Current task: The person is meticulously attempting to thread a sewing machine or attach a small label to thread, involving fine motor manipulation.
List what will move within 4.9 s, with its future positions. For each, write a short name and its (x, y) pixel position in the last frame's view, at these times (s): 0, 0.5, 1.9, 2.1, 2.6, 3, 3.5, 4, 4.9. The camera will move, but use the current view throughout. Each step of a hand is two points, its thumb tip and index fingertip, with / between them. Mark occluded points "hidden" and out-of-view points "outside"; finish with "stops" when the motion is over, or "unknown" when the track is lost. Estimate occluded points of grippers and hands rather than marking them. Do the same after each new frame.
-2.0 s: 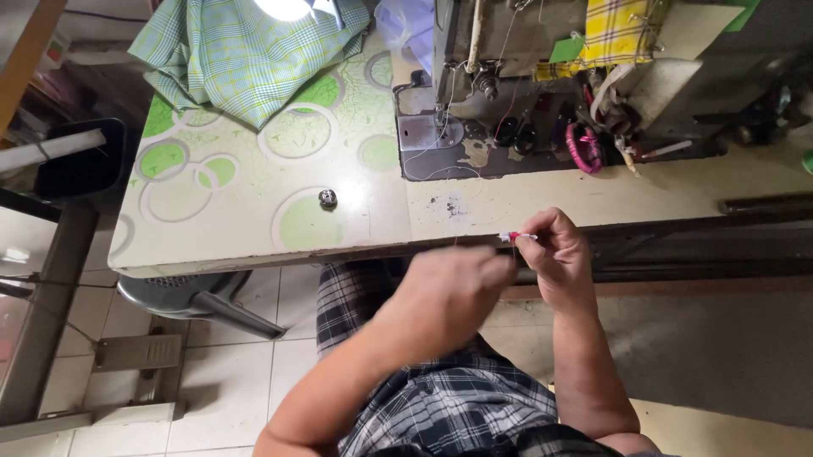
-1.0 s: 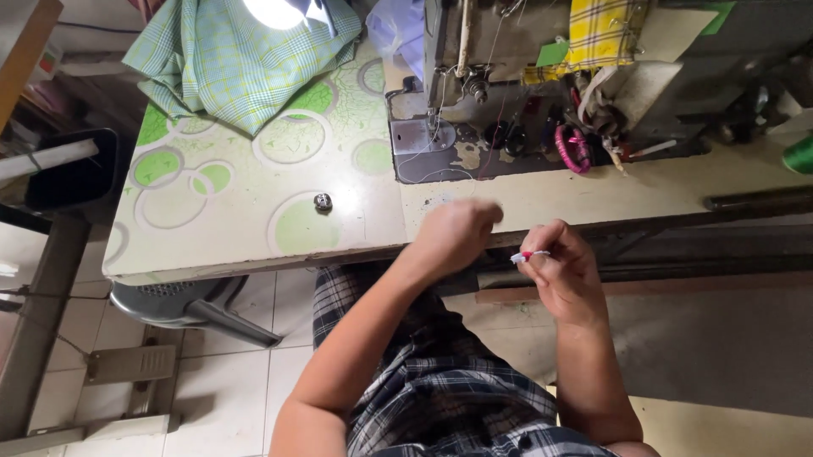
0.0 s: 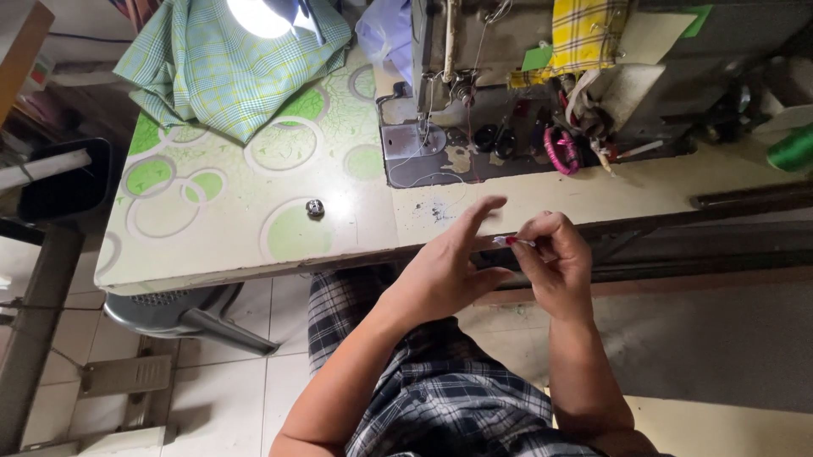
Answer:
small white paper roll wound with red thread: (508, 240) (507, 239) (494, 252) (497, 236) (500, 239) (491, 248) (497, 246) (494, 257) (490, 271)
left hand: (509, 278)/(502, 197) (490, 273)/(497, 263) (485, 226)/(486, 231) (499, 272)/(512, 255) (488, 233)/(485, 233) (474, 263)/(469, 264) (483, 267)/(481, 273) (486, 276)/(483, 276) (483, 281)/(477, 279)
right hand: (515, 242)/(522, 240) (513, 239)/(517, 239) (497, 251)/(506, 250) (505, 237)/(508, 237) (494, 245)/(499, 242) (497, 245)/(496, 243) (506, 242)/(507, 247) (502, 254)/(499, 257) (496, 270)/(498, 273)

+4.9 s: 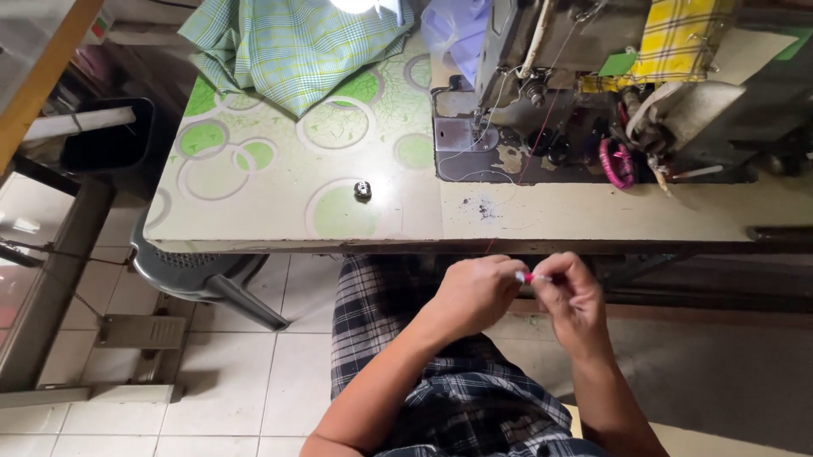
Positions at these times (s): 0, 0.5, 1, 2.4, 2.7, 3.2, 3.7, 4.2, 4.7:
small white paper roll wound with red thread: (527, 277) (518, 259) (532, 264) (532, 283) (533, 297) (533, 295) (522, 290) (523, 293) (526, 295)
left hand: (518, 286)/(513, 283) (507, 289)/(505, 296) (514, 293)/(514, 300) (515, 315)/(513, 319) (513, 303)/(513, 305) (519, 311)/(515, 315) (516, 318)/(517, 323) (520, 327)/(519, 327) (515, 331)/(507, 343)
right hand: (535, 276)/(535, 279) (524, 261)/(526, 261) (538, 262)/(539, 263) (537, 281)/(536, 285) (524, 300)/(527, 300) (529, 298)/(528, 299) (528, 290)/(528, 292) (529, 292)/(530, 295) (534, 296)/(536, 300)

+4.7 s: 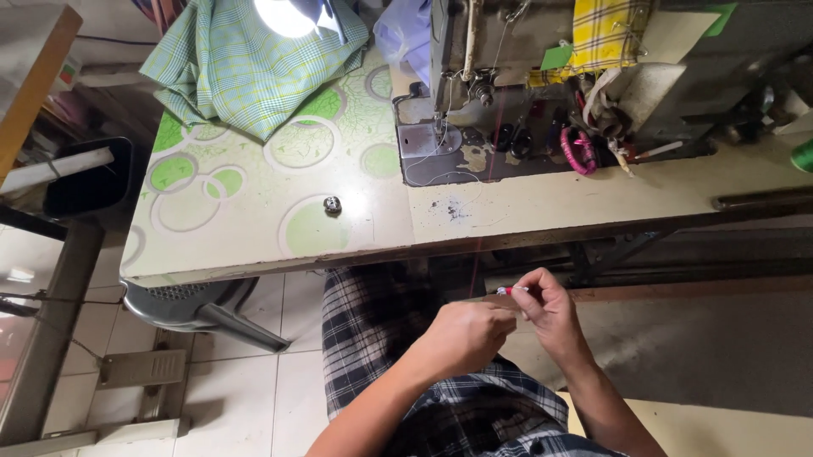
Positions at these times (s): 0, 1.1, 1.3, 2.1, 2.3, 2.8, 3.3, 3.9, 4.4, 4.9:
small white paper roll wound with red thread: (508, 291) (528, 272) (532, 270) (495, 277) (477, 280) (479, 317) (453, 269) (444, 264) (437, 264) (460, 317)
left hand: (500, 327)/(493, 340) (502, 294)/(510, 297) (504, 298)/(510, 305) (479, 282)/(488, 279) (466, 285)/(469, 282) (464, 318)/(461, 321) (446, 277)/(443, 271) (436, 266)/(433, 267) (424, 278)/(427, 269) (446, 318)/(447, 316)
right hand: (515, 290)/(518, 294) (535, 274)/(528, 271) (540, 272)/(533, 266) (497, 280)/(496, 266) (475, 289)/(469, 286) (469, 283)/(458, 292) (457, 266)/(453, 282) (448, 279)/(443, 291) (445, 290)/(441, 305) (446, 282)/(441, 301)

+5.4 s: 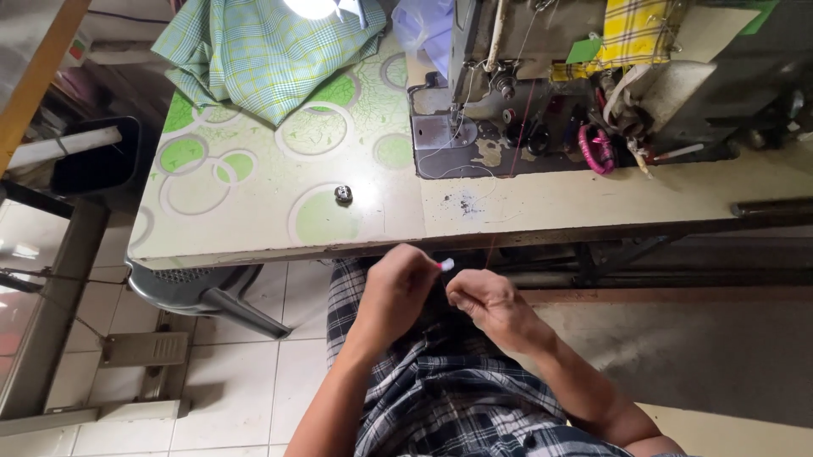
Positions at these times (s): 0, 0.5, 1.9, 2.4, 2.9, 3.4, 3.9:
small white paper roll wound with red thread: (443, 265) (479, 312) (455, 274) (463, 329) (458, 335) (422, 292) (432, 271)
left hand: (434, 270)/(433, 273) (466, 312)/(457, 315) (447, 281)/(444, 285) (449, 333)/(446, 329) (456, 335)/(435, 338) (408, 302)/(409, 304) (424, 274)/(424, 266)
right hand: (451, 287)/(447, 306) (459, 278)/(456, 296) (450, 284)/(453, 298) (460, 285)/(454, 298) (453, 285)/(456, 298) (436, 308)/(430, 306) (446, 278)/(452, 295)

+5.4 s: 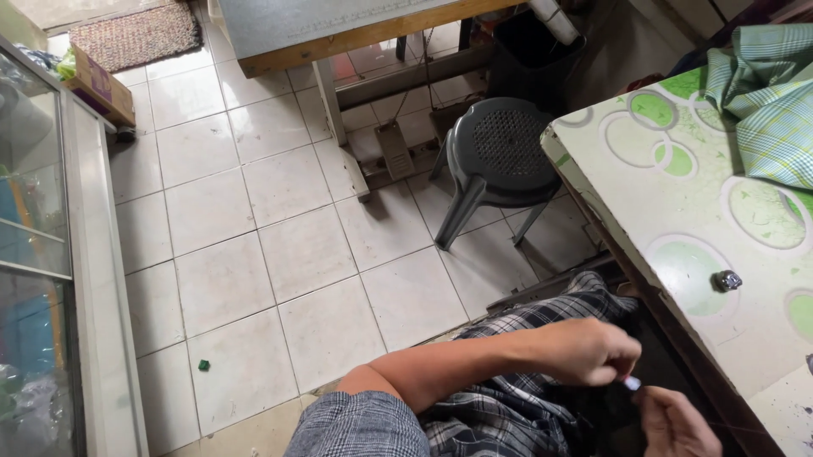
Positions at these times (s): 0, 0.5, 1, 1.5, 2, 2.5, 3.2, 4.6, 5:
small white paper roll wound with red thread: (630, 381) (680, 377) (691, 410) (663, 394) (642, 382) (671, 381) (647, 378) (673, 408) (675, 394)
left hand: (608, 370)/(619, 377) (656, 377)/(665, 373) (665, 402)/(678, 401) (633, 419)/(635, 411) (620, 371)/(633, 375) (648, 376)/(658, 377) (625, 366)/(635, 374) (648, 393)/(658, 397) (651, 386)/(661, 386)
right hand: (644, 389)/(638, 397) (641, 398)/(626, 406) (667, 390)/(658, 411) (675, 389)/(663, 395) (651, 396)/(650, 396) (634, 403)/(621, 407) (640, 396)/(640, 391) (643, 393)/(641, 393) (643, 386)/(642, 377)

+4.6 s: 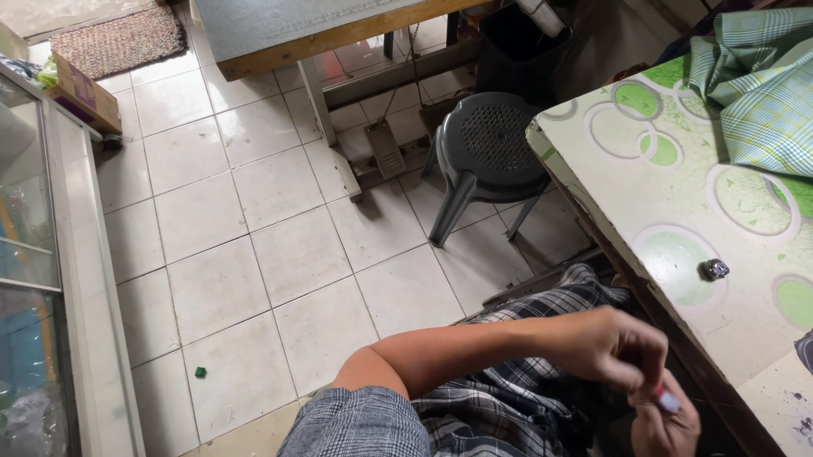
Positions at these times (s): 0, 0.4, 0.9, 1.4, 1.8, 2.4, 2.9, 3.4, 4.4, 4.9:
small white paper roll wound with red thread: (664, 399) (666, 384) (639, 410) (637, 395) (636, 383) (635, 366) (657, 367) (710, 388) (711, 438) outside
left hand: (640, 383)/(649, 388) (642, 376)/(653, 376) (615, 391)/(629, 402) (600, 390)/(610, 391) (600, 396)/(611, 396) (616, 359)/(622, 362) (634, 361)/(641, 364) (682, 381)/(692, 389) (696, 424)/(710, 428) (673, 454)/(688, 455)
right hand: (637, 383)/(635, 383) (637, 376)/(635, 367) (624, 383)/(622, 374) (637, 375)/(629, 380) (635, 380)/(629, 381) (612, 385)/(603, 392) (619, 396)/(606, 403) (658, 408)/(638, 402) (726, 421)/(705, 416) (721, 444)/(698, 437)

